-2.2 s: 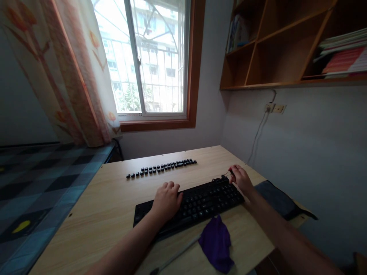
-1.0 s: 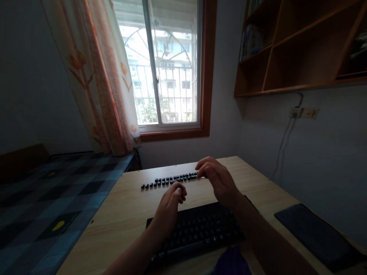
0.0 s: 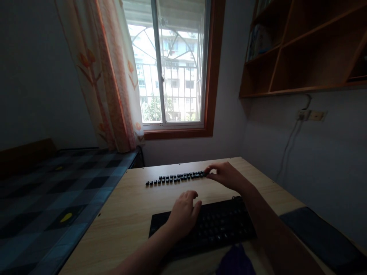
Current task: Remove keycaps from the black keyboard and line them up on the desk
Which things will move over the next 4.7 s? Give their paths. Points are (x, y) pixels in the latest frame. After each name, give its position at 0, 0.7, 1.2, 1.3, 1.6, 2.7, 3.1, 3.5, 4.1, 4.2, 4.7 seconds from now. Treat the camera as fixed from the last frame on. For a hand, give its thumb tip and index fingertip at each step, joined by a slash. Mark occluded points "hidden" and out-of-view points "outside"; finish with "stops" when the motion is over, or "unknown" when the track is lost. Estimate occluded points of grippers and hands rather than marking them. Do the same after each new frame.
wire keycap puller: hidden hidden hidden hidden hidden hidden (261, 193) (263, 197) (269, 198) (263, 196) (206, 184)
black keycap: (205, 174) (219, 178) (215, 175) stops
black keycap: hidden hidden hidden hidden hidden hidden hidden hidden hidden (249, 197) (196, 191)
left hand: (199, 200)/(199, 199) (198, 211)/(196, 209) (198, 211)/(196, 209) (198, 211)/(196, 209) (198, 211)/(196, 209) (199, 208)/(196, 207) (199, 208)/(196, 207) (199, 208)/(196, 208) (198, 208)/(196, 207) (198, 208)/(196, 206) (194, 190)/(198, 196)
right hand: (207, 177)/(205, 175) (222, 181)/(220, 179) (218, 176)/(215, 174) (217, 175)/(215, 173) (217, 174)/(214, 170) unknown

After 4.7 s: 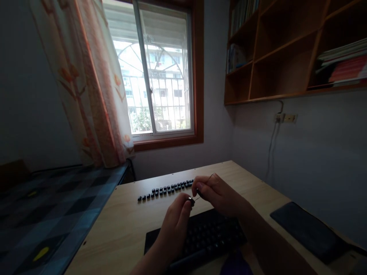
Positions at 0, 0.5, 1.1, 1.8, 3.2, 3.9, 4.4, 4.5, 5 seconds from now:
wire keycap puller: (200, 193) hidden hidden hidden hidden (252, 178) (243, 188) (244, 187) (185, 215)
black keycap: (192, 202) (190, 206) (190, 200) (217, 189) (211, 180) stops
left hand: (189, 201)/(193, 206) (185, 199)/(189, 209) (187, 197)/(191, 207) (196, 223)/(197, 211) (197, 224)/(195, 215) (198, 220)/(196, 212) (199, 220)/(195, 218) (196, 217)/(192, 215) (144, 225)/(148, 230)
right hand: (197, 185)/(196, 198) (204, 183)/(206, 193) (193, 207)/(189, 200) (221, 193)/(218, 190) (214, 181)/(212, 180) (254, 164)/(245, 174) (237, 187)/(237, 185) (238, 186)/(237, 185) (181, 219)/(183, 224)

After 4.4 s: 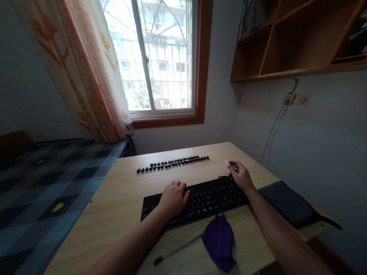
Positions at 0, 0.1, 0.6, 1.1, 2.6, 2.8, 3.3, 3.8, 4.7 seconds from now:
wire keycap puller: (235, 167) (235, 165) (175, 186) (152, 193) (158, 192) (163, 187) (161, 188) (161, 187) (156, 194)
black keycap: hidden hidden (146, 212) (146, 212) (147, 204) (137, 193) (133, 180) stops
left hand: (190, 191)/(187, 189) (187, 188)/(184, 187) (139, 193)/(143, 197) (146, 203)/(152, 203) (148, 203)/(149, 202) (136, 193)/(136, 192) (134, 182)/(132, 181) (134, 179)/(135, 177) (152, 186)/(154, 184)
right hand: (228, 165)/(229, 163) (229, 164)/(230, 163) (171, 189)/(173, 193) (148, 196)/(150, 201) (155, 186)/(156, 192) (161, 179)/(161, 186) (158, 182)/(159, 189) (157, 183)/(159, 191) (152, 194)/(152, 200)

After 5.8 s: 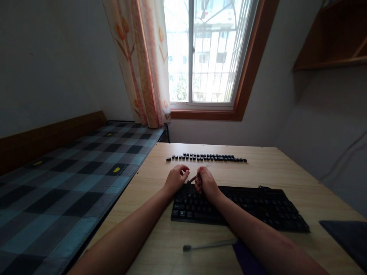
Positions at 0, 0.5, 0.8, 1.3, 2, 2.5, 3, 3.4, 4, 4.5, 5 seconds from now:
wire keycap puller: (197, 176) (198, 174) (198, 174) (196, 175) (195, 176) (195, 176) (196, 165) (196, 179) (192, 186) (199, 186) (208, 178)
black keycap: (189, 182) (190, 178) (184, 174) (175, 171) (172, 159) stops
left hand: (188, 172)/(189, 171) (191, 181)/(190, 181) (185, 175)/(186, 175) (176, 172)/(177, 170) (172, 161)/(173, 159) (172, 160)/(173, 158) (190, 165)/(192, 166) (194, 174)/(195, 175) stops
right hand: (200, 166)/(198, 173) (199, 167)/(197, 173) (198, 167)/(197, 173) (194, 170)/(194, 176) (192, 173)/(192, 177) (192, 173)/(192, 177) (194, 166)/(194, 169) (193, 182)/(195, 187) (190, 191)/(191, 193) (195, 191)/(196, 193) (207, 173)/(207, 176)

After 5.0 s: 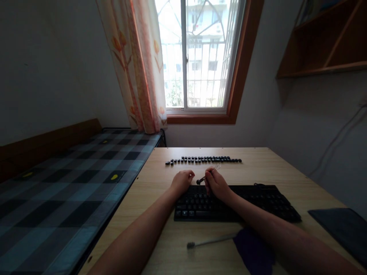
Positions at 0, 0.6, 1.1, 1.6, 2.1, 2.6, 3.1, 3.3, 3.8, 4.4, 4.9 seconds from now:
wire keycap puller: (207, 177) (233, 188) (236, 187) (237, 187) (237, 187) (236, 187) (231, 186) (225, 183) (202, 180) (201, 187) (209, 177)
black keycap: (198, 182) (219, 187) (202, 172) (180, 169) (176, 164) stops
left hand: (193, 176)/(195, 177) (219, 189)/(221, 187) (201, 174)/(202, 174) (181, 170)/(181, 170) (176, 165)/(177, 164) (174, 163)/(175, 161) (199, 178)/(202, 178) (197, 178)/(200, 178) (198, 178)/(198, 179) (195, 179)/(198, 179) (200, 178)/(201, 179)
right hand: (206, 173)/(206, 176) (230, 186)/(229, 190) (232, 187)/(231, 189) (233, 187)/(231, 189) (233, 188)/(232, 190) (231, 188)/(230, 190) (227, 186)/(226, 188) (219, 185)/(219, 189) (198, 181)/(198, 186) (197, 191)/(197, 193) (209, 172)/(208, 177)

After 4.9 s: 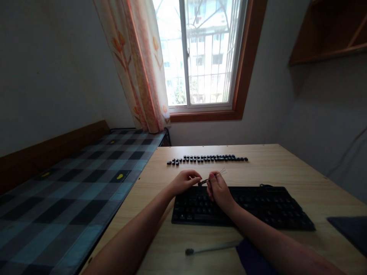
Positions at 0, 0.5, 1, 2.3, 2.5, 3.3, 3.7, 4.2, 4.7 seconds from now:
wire keycap puller: (210, 179) (209, 180) (207, 182) (207, 180) (207, 181) (207, 181) (208, 182) (204, 182) (202, 191)
black keycap: (200, 183) (194, 181) (181, 172) (178, 163) stops
left hand: (201, 180)/(202, 181) (193, 181)/(194, 180) (181, 173)/(182, 172) (176, 164)/(177, 163) (176, 164)/(177, 162) (178, 164)/(180, 161) (195, 167)/(196, 167) (206, 177)/(203, 182) (204, 178)/(203, 181)
right hand: (210, 174)/(209, 179) (207, 177)/(207, 181) (206, 178)/(204, 182) (205, 180)/(203, 183) (204, 180)/(203, 183) (205, 180)/(203, 183) (205, 180)/(204, 186) (201, 183)/(200, 187) (200, 195)/(200, 198)

